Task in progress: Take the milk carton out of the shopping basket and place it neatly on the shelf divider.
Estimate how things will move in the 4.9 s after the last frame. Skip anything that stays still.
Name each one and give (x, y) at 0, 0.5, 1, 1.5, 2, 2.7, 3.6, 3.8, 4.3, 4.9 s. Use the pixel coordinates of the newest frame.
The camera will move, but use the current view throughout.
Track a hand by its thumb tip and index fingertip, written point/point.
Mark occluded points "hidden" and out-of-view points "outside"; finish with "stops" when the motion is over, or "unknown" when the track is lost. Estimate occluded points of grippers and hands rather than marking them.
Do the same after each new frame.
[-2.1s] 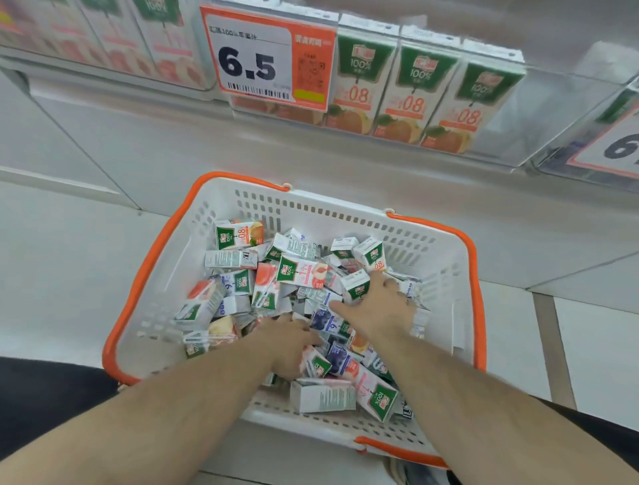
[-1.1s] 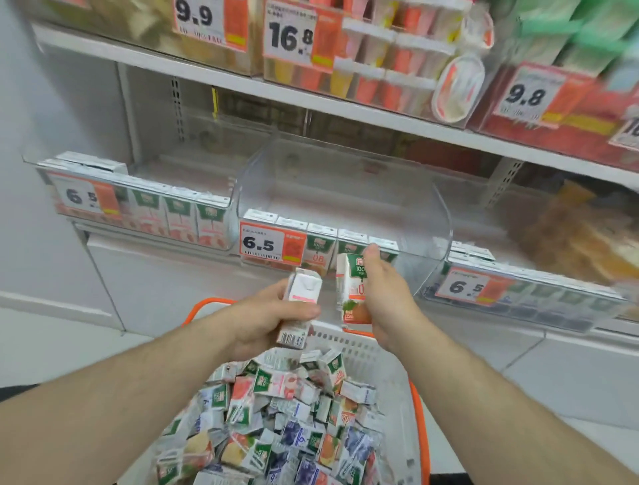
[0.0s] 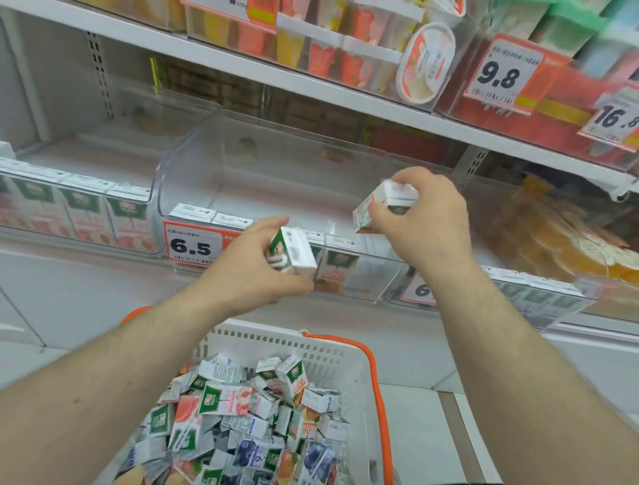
orange juice carton: (383, 205) (373, 264) (369, 272) stops
pink peach juice carton: (293, 253) (291, 257) (290, 252) (225, 267) (104, 200) outside (15, 151) (9, 150) (20, 153) (20, 153)
left hand: (320, 285)/(307, 235) (311, 288)/(304, 255) (311, 281)/(303, 237) (260, 283)/(254, 239) (66, 196)/(117, 202) outside (28, 171)/outside (30, 173)/outside (54, 194)/(7, 206) (149, 361)/(143, 328)
right hand: (377, 199)/(388, 178) (351, 242)/(377, 238) (339, 264)/(382, 250) (277, 222)/(284, 205) (109, 204)/(137, 191) outside/(12, 68) (22, 156)/(35, 162) (9, 154)/(27, 161) (9, 116)/(17, 130) (175, 308)/(168, 320)

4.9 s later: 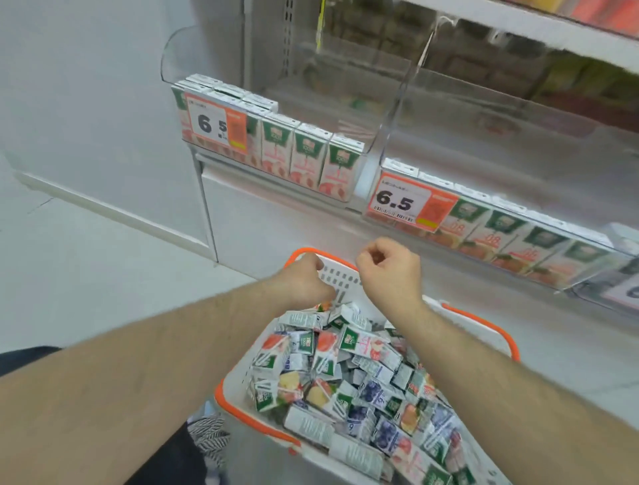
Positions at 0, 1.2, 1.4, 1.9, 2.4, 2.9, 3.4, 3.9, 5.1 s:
purple grape juice carton: hidden hidden hidden (471, 343) (512, 271) (478, 245) (599, 288) outside outside
orange juice carton: hidden hidden hidden (377, 321) (380, 294) (378, 314) (440, 336) (611, 329) (596, 332)
left hand: (334, 294)/(322, 266) (295, 398)/(308, 384) (314, 369)/(317, 367) (374, 271)/(379, 287) (378, 259)/(395, 259) (437, 284)/(431, 264) (498, 295)/(508, 266) outside outside
right hand: (365, 255)/(360, 263) (380, 407)/(375, 395) (402, 397)/(397, 378) (457, 337)/(456, 308) (460, 301)/(447, 274) (434, 268)/(424, 251) (496, 287)/(519, 232) outside outside

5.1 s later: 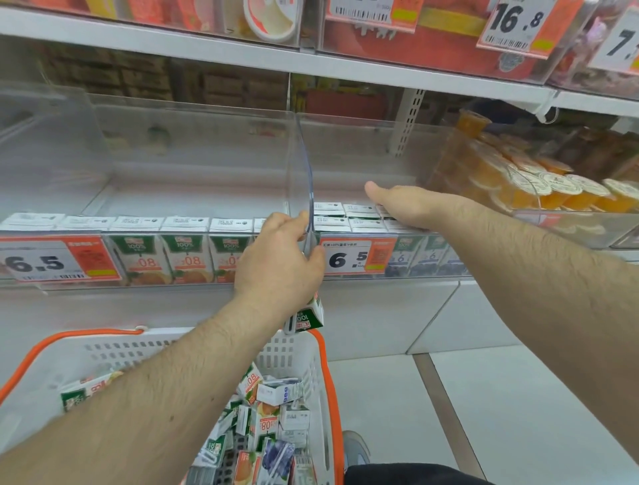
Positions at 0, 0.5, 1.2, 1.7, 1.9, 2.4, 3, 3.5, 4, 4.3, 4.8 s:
orange juice carton: (306, 316) (303, 319) (173, 324) (12, 310) outside (32, 154) (67, 196) (41, 200) (38, 191) (48, 198) (48, 198)
left hand: (320, 235)/(311, 208) (298, 237)/(284, 201) (112, 283)/(129, 252) outside/(53, 317) outside/(33, 298) outside outside outside outside (59, 333)/(72, 316) (142, 475)/(158, 448)
right hand: (363, 180)/(378, 192) (370, 160)/(385, 185) (186, 295)/(175, 316) (108, 243)/(79, 294) outside/(28, 290) (55, 134)/(48, 155) (76, 204)/(73, 205) (45, 194)/(56, 216) (39, 182)/(66, 193) (12, 251)/(28, 257) (202, 433)/(203, 443)

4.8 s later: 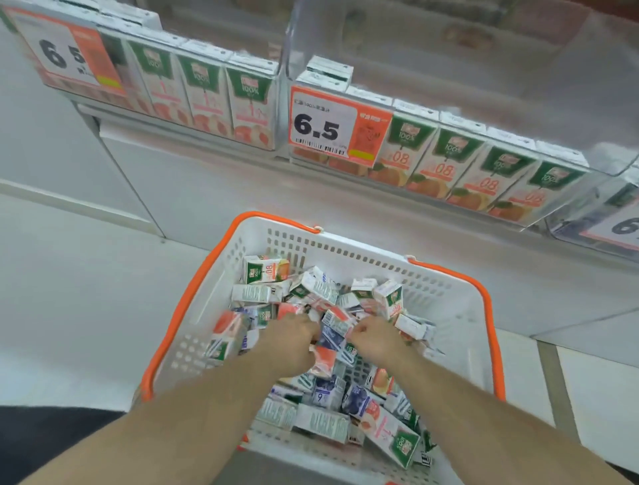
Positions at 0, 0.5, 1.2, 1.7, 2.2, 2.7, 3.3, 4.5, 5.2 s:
pink peach juice carton: (319, 361) (316, 353) (254, 269) (285, 280) (181, 165) (93, 43) (144, 90) (620, 255) (615, 245)
purple grape juice carton: (337, 345) (334, 345) (319, 349) (337, 269) (179, 81) outside (174, 3) outside outside
pink peach juice carton: hidden hidden hidden (319, 306) (230, 237) (261, 288) stops
left hand: (308, 351)/(316, 334) (314, 367)/(322, 344) (274, 246)/(296, 255) (250, 319)/(306, 281) (130, 221)/(222, 184) (121, 74)/(116, 31) (154, 114)/(175, 68) (601, 265)/outside (595, 264)/(604, 221)
right hand: (354, 337)/(354, 345) (351, 368)/(333, 325) (323, 359)/(330, 338) (344, 221)/(350, 257) (223, 87)/(222, 100) outside outside/(202, 7) outside outside

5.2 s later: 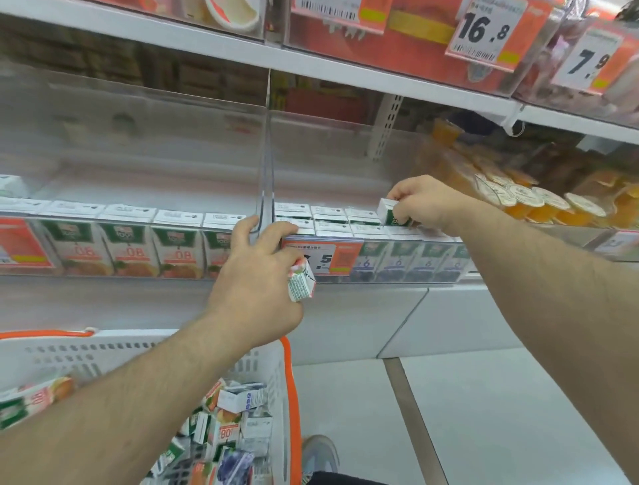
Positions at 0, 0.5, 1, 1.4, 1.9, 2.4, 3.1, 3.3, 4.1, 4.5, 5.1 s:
pink peach juice carton: (301, 280) (301, 281) (281, 253) (92, 245) outside outside outside outside outside stops
left hand: (289, 301)/(294, 262) (298, 295)/(304, 249) (283, 271)/(293, 236) (106, 237)/(118, 192) outside outside outside outside outside outside outside
right hand: (402, 218)/(387, 216) (351, 167)/(362, 207) (313, 154)/(317, 192) (192, 186)/(174, 234) outside outside outside outside (26, 351)/(37, 366) outside (130, 481)/(159, 438)

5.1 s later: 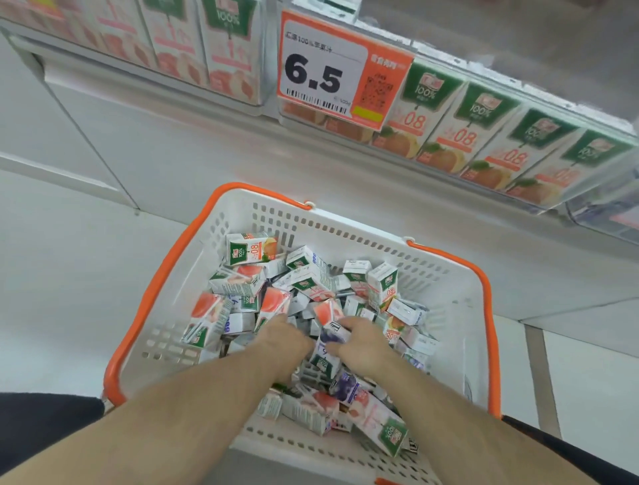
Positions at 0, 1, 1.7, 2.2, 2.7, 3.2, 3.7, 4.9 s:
purple grape juice carton: (329, 350) (580, 222) outside outside outside outside outside hidden
orange juice carton: hidden (394, 299) outside outside outside outside outside outside
left hand: (289, 368)/(299, 343) (484, 262)/(471, 225) outside outside outside outside outside (321, 69)/outside
right hand: (326, 343)/(339, 317) (529, 241)/(500, 213) outside outside outside outside outside outside

